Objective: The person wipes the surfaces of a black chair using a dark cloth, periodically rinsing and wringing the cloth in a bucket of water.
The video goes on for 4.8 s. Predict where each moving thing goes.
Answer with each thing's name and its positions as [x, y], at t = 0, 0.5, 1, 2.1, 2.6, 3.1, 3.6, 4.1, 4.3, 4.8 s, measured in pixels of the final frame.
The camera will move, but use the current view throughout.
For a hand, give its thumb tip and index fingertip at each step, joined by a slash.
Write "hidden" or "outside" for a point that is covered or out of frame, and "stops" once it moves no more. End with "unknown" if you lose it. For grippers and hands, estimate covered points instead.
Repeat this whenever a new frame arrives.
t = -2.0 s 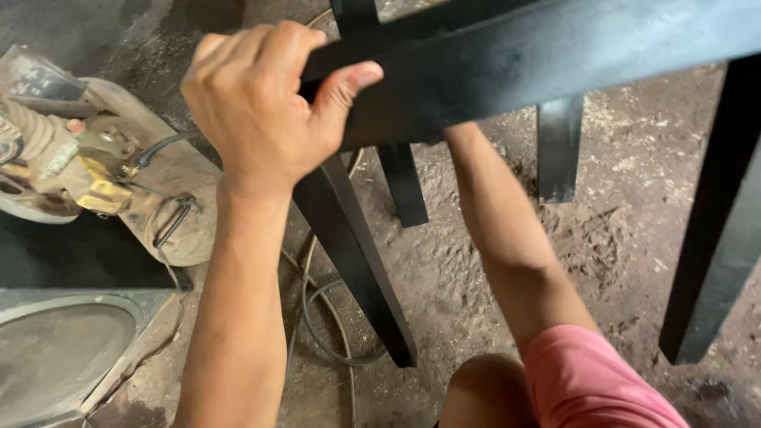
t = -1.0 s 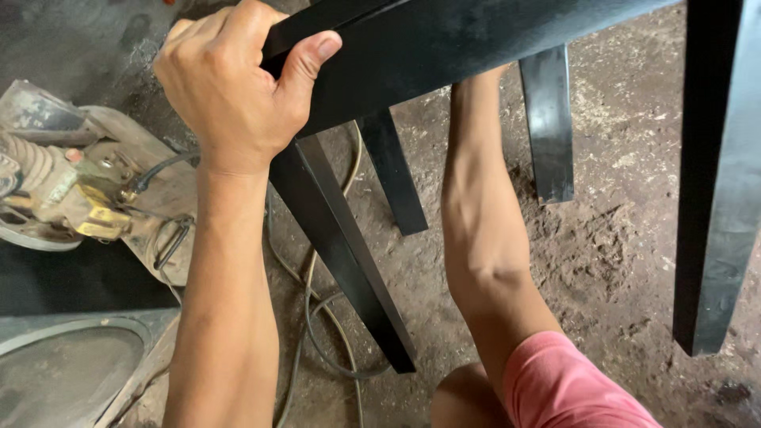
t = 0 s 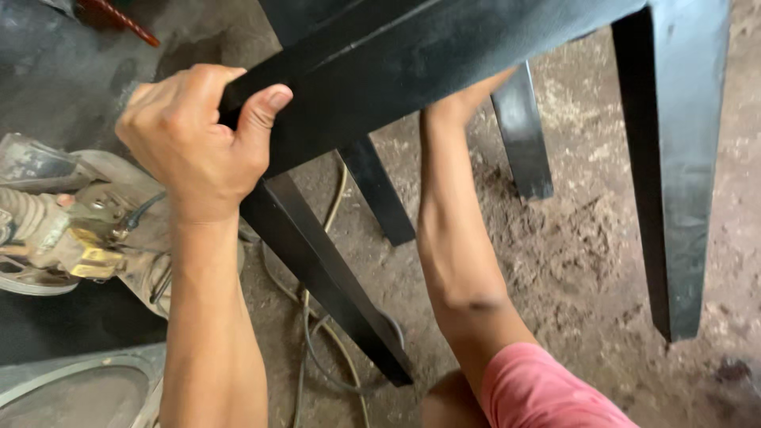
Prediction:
black wooden chair: [440, 65] [425, 50] [411, 49] [353, 76] [355, 109] [338, 141] [367, 124] [367, 115] stops
dark cloth: [407, 122] [434, 114] [482, 157] [344, 196] [530, 244] [542, 192] [489, 207] [498, 206] [483, 196] [433, 179]
left hand: [284, 102]/[239, 92] [295, 87]/[245, 90] [289, 78]/[240, 86] [229, 109]/[227, 112] [258, 128]/[213, 122] [170, 146]/[157, 123] [207, 159]/[172, 136] [205, 157]/[171, 127] [204, 152]/[172, 119] [233, 132]/[181, 112]
right hand: [423, 54]/[446, 39] [464, 31]/[454, 28] [508, 121]/[494, 109] [339, 195]/[345, 168] [501, 252]/[507, 220] [542, 167]/[538, 169] [503, 195]/[500, 188] [503, 191]/[503, 182] [493, 190]/[492, 184] [430, 176]/[433, 159]

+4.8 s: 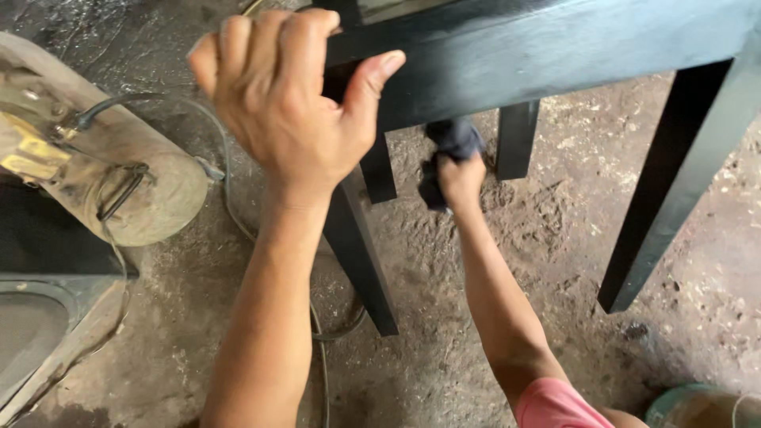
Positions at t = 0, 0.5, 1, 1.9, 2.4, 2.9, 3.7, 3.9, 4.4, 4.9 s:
black wooden chair: [499, 71] [467, 58] [504, 100] [415, 143] [387, 156] [392, 317] stops
dark cloth: [448, 155] [415, 197] [556, 266] outside outside [682, 426] hidden hidden hidden outside
left hand: [397, 63]/[329, 29] [376, 28]/outside [406, 80]/[350, 67] unknown
right hand: [445, 152]/[450, 135] [404, 220]/[403, 213] [575, 320]/[569, 281] outside outside/[709, 418] [685, 427]/[678, 395] [611, 319]/[614, 298] [605, 310]/[605, 289] outside/[715, 399] unknown

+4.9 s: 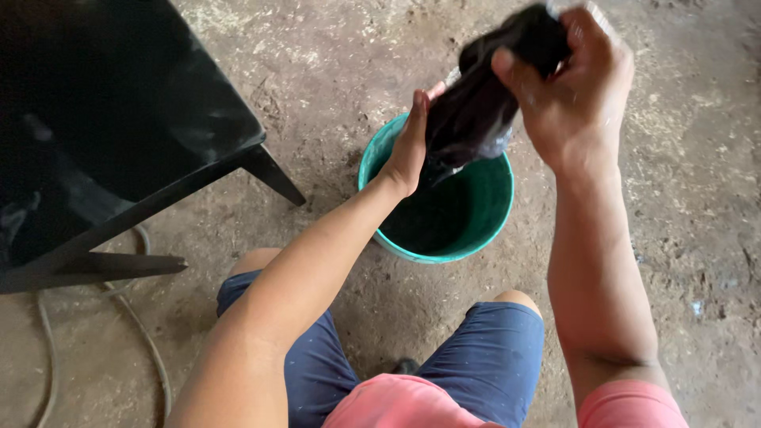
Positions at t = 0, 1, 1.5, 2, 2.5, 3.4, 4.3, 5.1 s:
dark cloth: [487, 93] [453, 128] [453, 121] [464, 113] [505, 102] [457, 101] [492, 113] [488, 171]
left hand: [426, 106]/[444, 90] [464, 103]/[459, 94] [443, 69]/[441, 63] [444, 74]/[456, 74] [442, 64]/[429, 87] [440, 69]/[431, 74] [509, 94]/[492, 83] [535, 222]/[536, 215]
right hand: [504, 65]/[533, 62] [462, 167]/[499, 137] [492, 160]/[513, 159] [455, 151]/[462, 124] [518, 98]/[536, 72] [484, 141]/[511, 106] [524, 103]/[504, 97] [473, 173]/[466, 171]

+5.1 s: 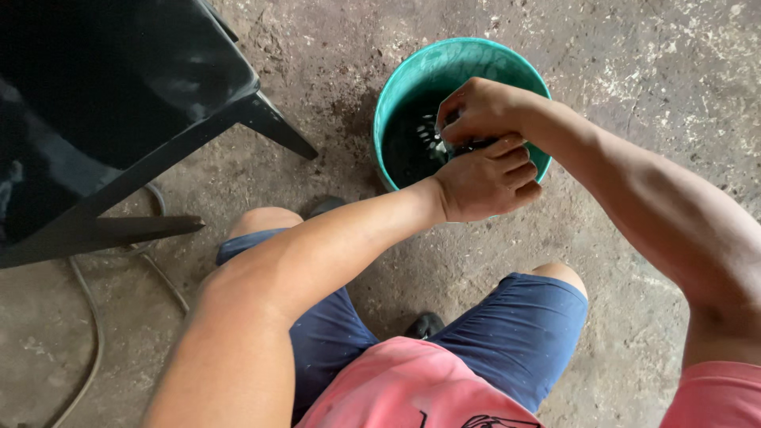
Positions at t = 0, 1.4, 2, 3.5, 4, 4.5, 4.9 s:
black wooden chair: [93, 95] [93, 95] [93, 95] [117, 132] [72, 96] [10, 32] outside
dark cloth: [466, 137] [491, 98] [542, 102] [326, 148] [147, 142] [121, 44] outside
left hand: [521, 194]/[522, 186] [484, 77]/[478, 73] [500, 124]/[524, 57] [211, 323]/[160, 304] [107, 304]/[49, 271] outside outside
right hand: [451, 139]/[444, 136] [524, 125]/[517, 106] [536, 142]/[543, 92] [320, 152]/[323, 119] [130, 159]/[146, 107] [107, 20]/outside outside

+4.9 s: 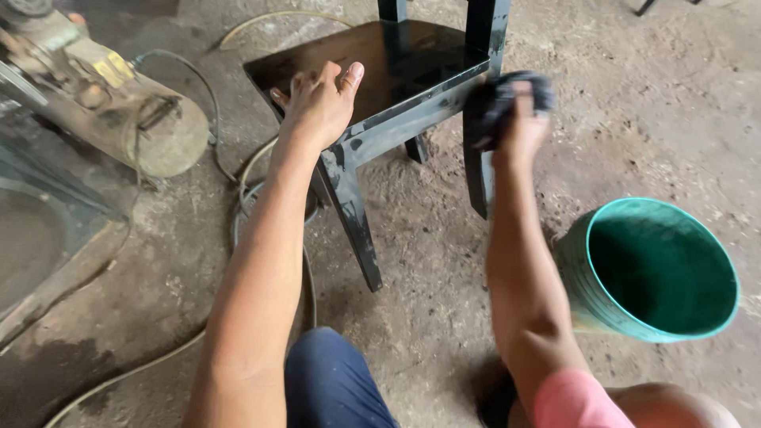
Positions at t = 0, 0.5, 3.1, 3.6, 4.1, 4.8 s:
black wooden chair: [386, 95] [380, 94] hidden hidden [364, 124] [341, 119]
dark cloth: [502, 109] [392, 129] [365, 168] [326, 221] [321, 196] [313, 153]
left hand: [357, 71]/[340, 80] [345, 73]/[335, 96] unknown
right hand: [522, 82]/[528, 77] [407, 156]/[404, 111] [333, 191]/[327, 179] [323, 230]/[311, 225] [331, 128]/[321, 108] [260, 155]/[256, 133]

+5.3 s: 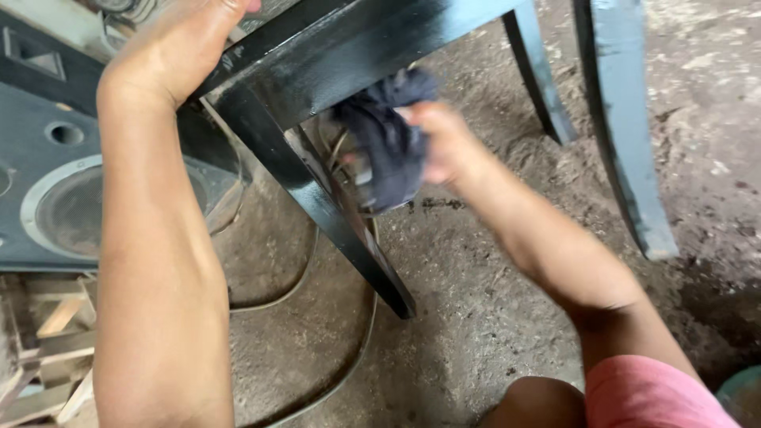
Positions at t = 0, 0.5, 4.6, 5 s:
black wooden chair: [386, 53] [425, 46] hidden hidden
dark cloth: [384, 137] [330, 207] [373, 112] hidden
left hand: outside/[248, 4] outside/[277, 7] unknown
right hand: [418, 120]/[363, 111] [335, 252]/[329, 167] [377, 118]/[363, 75] [382, 119]/[375, 88]

